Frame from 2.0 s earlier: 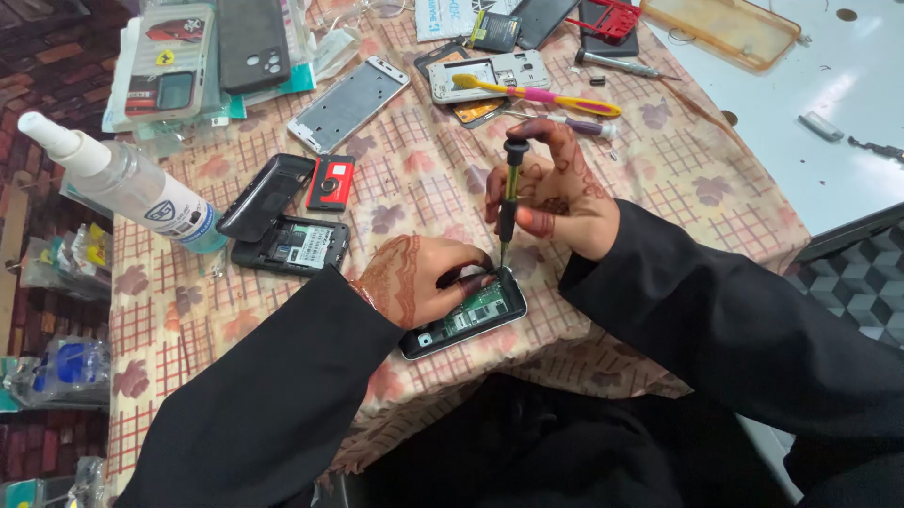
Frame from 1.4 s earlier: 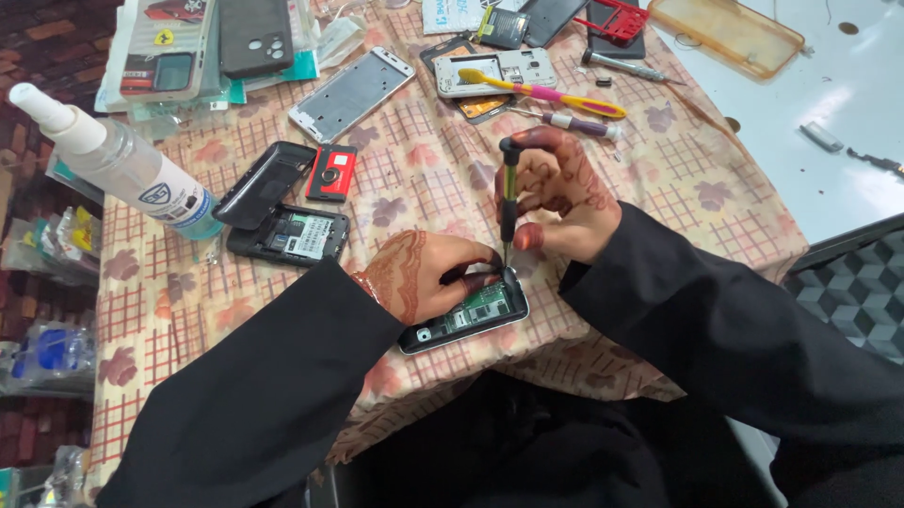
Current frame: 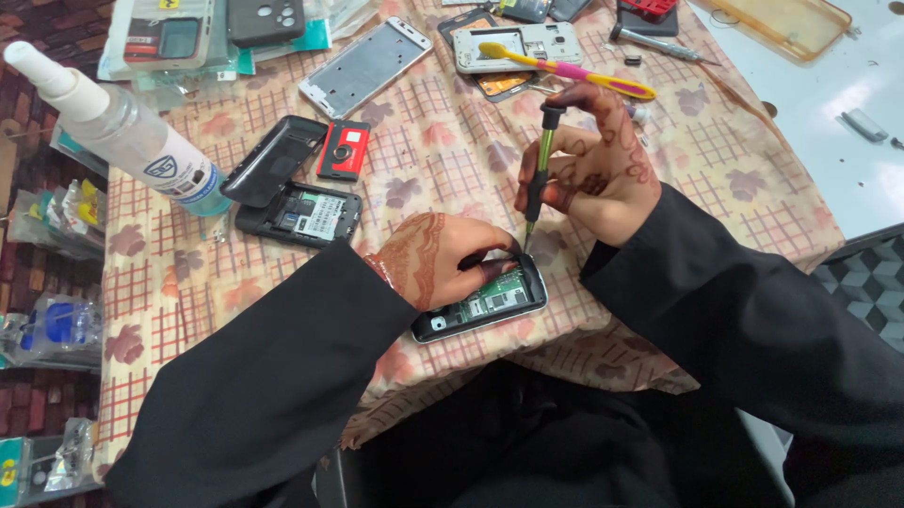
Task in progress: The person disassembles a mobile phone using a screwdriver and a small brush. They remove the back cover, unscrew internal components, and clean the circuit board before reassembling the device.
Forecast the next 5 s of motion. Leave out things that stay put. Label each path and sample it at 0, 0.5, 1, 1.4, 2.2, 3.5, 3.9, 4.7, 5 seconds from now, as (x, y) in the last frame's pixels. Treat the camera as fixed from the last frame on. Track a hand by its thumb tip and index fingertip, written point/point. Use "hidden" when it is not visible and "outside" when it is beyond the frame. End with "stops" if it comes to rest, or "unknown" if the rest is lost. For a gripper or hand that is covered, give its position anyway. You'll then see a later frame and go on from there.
black phone with exposed green circuit board: (480, 302) (478, 303) (470, 274) stops
black and green screwdriver: (540, 174) (547, 168) (564, 186) (560, 186) (554, 194) (553, 201) (552, 200) (553, 193) (544, 192)
left hand: (500, 272)/(510, 255) (500, 273)/(508, 252) (474, 230)/(483, 209) (471, 234)/(480, 213) (470, 232)/(477, 212) (486, 289)/(483, 210) (486, 289)/(490, 210) stops
right hand: (550, 198)/(557, 101) (551, 193)/(568, 95) (555, 208)/(599, 136) (549, 210)/(593, 145) (544, 216)/(582, 164) (536, 227)/(573, 172) (535, 225)/(580, 172) (564, 206)/(585, 151) (537, 222)/(572, 153)

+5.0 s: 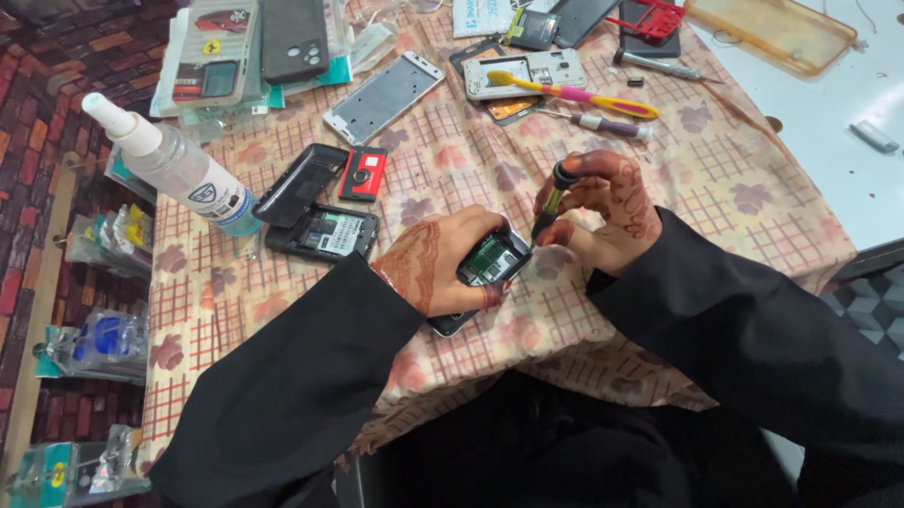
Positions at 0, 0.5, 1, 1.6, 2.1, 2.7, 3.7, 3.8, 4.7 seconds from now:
black phone with exposed green circuit board: (477, 279) (476, 280) (476, 279) (475, 279) (476, 280) (476, 281) (474, 302) (476, 304) (478, 308)
left hand: (495, 300)/(502, 225) (494, 298)/(503, 228) (494, 300)/(503, 227) (493, 299)/(502, 226) (493, 301)/(502, 226) (488, 263)/(492, 215) (475, 270)/(490, 239) stops
right hand: (546, 234)/(576, 167) (542, 249)/(568, 195) (540, 242)/(559, 177) (552, 232)/(568, 166) (548, 231)/(571, 167) (538, 242)/(563, 181) (539, 243)/(565, 177) stops

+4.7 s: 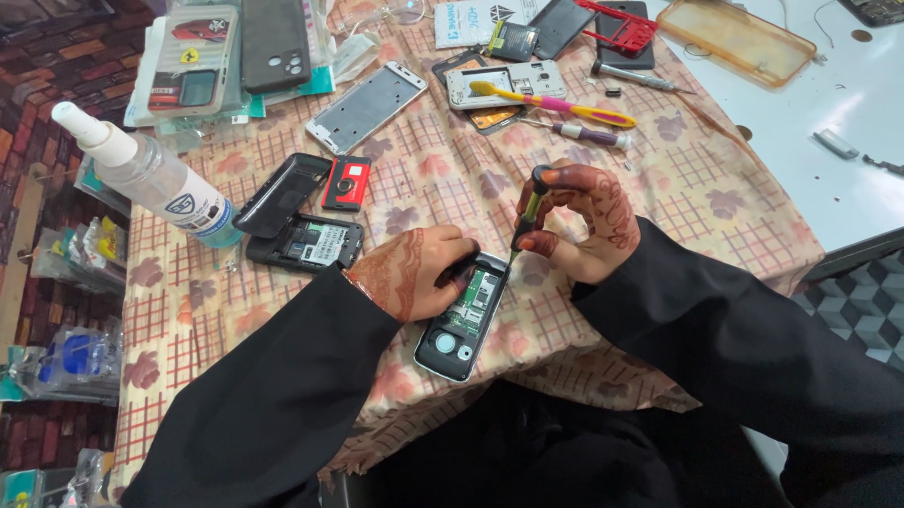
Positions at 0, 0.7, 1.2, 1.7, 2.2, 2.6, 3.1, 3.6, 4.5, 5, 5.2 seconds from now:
black phone with exposed green circuit board: (463, 315) (462, 316) (459, 317) (455, 310) (451, 294) stops
black and green screwdriver: (530, 212) (523, 223) (521, 221) (529, 235) (533, 240) (536, 241) (533, 226) (535, 228) (524, 241) (526, 235) (532, 230)
left hand: (460, 280)/(475, 250) (461, 280)/(476, 252) (458, 284)/(475, 251) (462, 274)/(477, 246) (449, 329)/(478, 243) (474, 321)/(486, 250) (476, 318)/(490, 252) stops
right hand: (524, 247)/(549, 181) (520, 254)/(541, 186) (522, 256)/(538, 187) (529, 283)/(548, 205) (531, 260)/(556, 214) (517, 272)/(555, 212) (542, 242)/(565, 191) (543, 243)/(567, 192) (525, 282)/(541, 220) (522, 259)/(546, 200) (526, 261)/(551, 185)

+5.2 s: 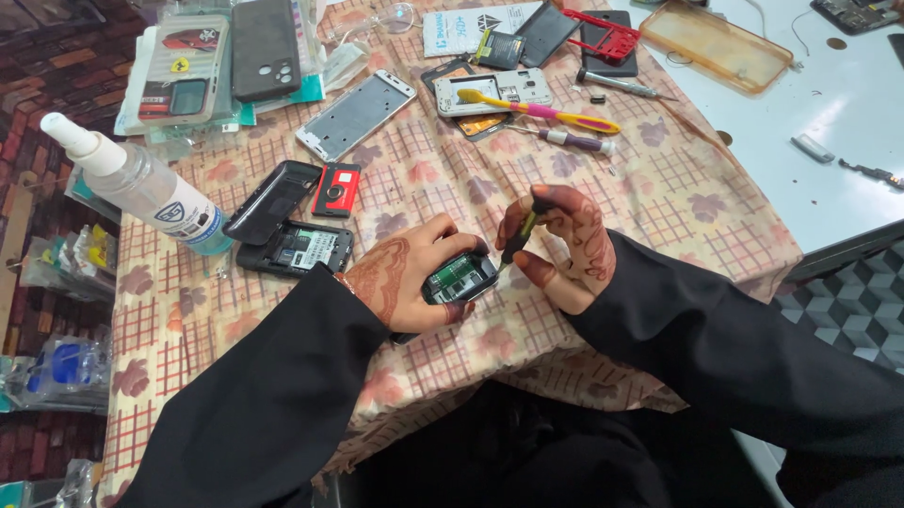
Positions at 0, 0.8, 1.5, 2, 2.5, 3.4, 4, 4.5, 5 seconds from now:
black and green screwdriver: (523, 233) (514, 241) (513, 232) (510, 226) (519, 224) (523, 230) (521, 256) (519, 247) (516, 251)
right hand: (518, 263)/(540, 188) (511, 265)/(533, 224) (527, 256)/(547, 192) (519, 252)/(543, 181) (529, 250)/(540, 177) (538, 250)/(541, 187) (511, 276)/(528, 242) (524, 268)/(534, 212) (523, 260)/(526, 219)

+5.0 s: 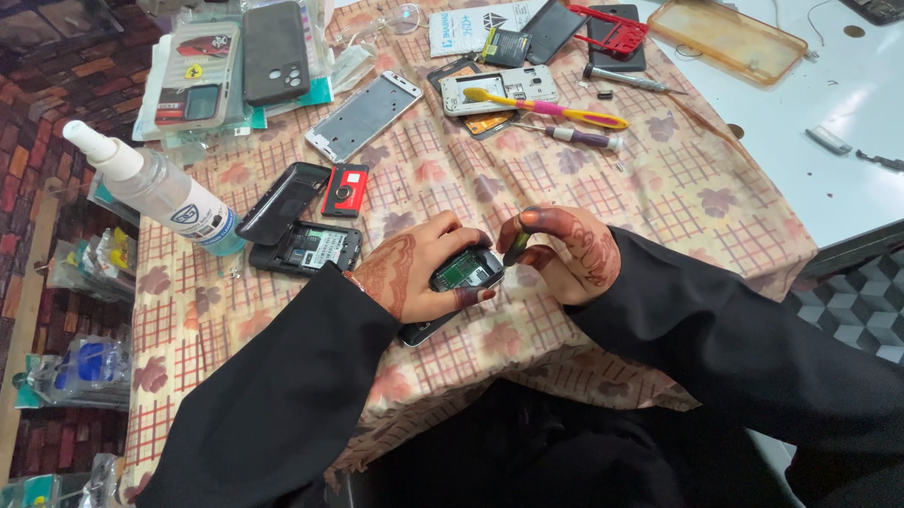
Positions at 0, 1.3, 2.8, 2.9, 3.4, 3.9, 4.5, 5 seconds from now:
black and green screwdriver: (517, 244) (515, 244) (509, 263) (509, 267) (520, 245) stops
right hand: (525, 254)/(525, 212) (525, 255)/(526, 215) (503, 288)/(517, 260) (500, 295)/(515, 267) (543, 234)/(519, 241) (538, 239)/(513, 243) (532, 255)/(511, 241) (535, 251)/(543, 227)

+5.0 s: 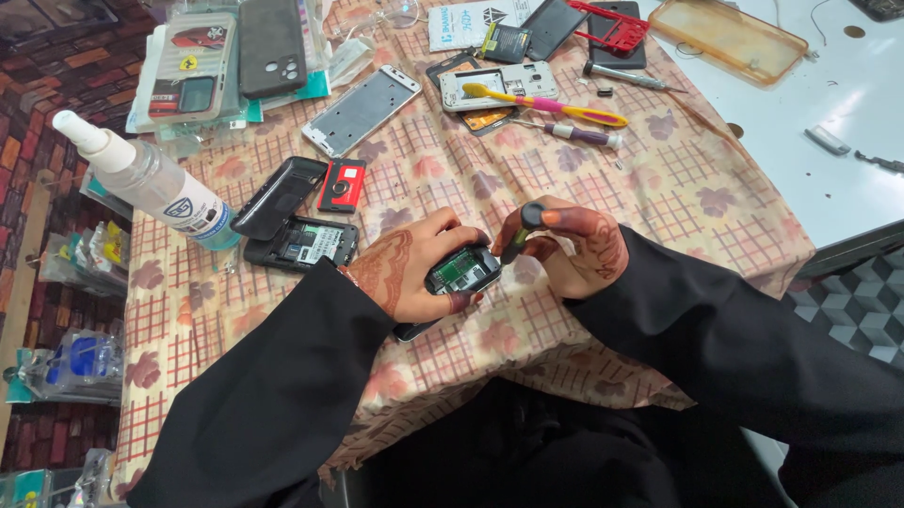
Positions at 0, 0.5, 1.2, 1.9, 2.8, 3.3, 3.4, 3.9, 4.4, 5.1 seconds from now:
black phone with exposed green circuit board: (445, 288) (446, 282) (445, 278) (443, 277) (447, 269) (456, 286) stops
black and green screwdriver: (518, 237) (536, 217) (520, 213) (511, 198) (530, 201) (554, 223) (556, 245) (615, 255) (594, 239) (579, 251)
left hand: (466, 307)/(484, 242) (462, 306)/(482, 223) (455, 305)/(482, 223) (457, 304)/(486, 219) (467, 295)/(468, 205) (475, 300)/(490, 241) (478, 304)/(493, 251) (474, 305)/(496, 246) (487, 293)/(488, 242) (482, 296)/(485, 247)
right hand: (536, 248)/(545, 225) (544, 231)/(572, 195) (562, 218)/(550, 187) (522, 223)/(530, 161) (539, 233)/(541, 155) (529, 250)/(581, 189) (529, 264)/(584, 229) (615, 279)/(640, 221) (603, 233)/(616, 223) (600, 241)/(603, 230)

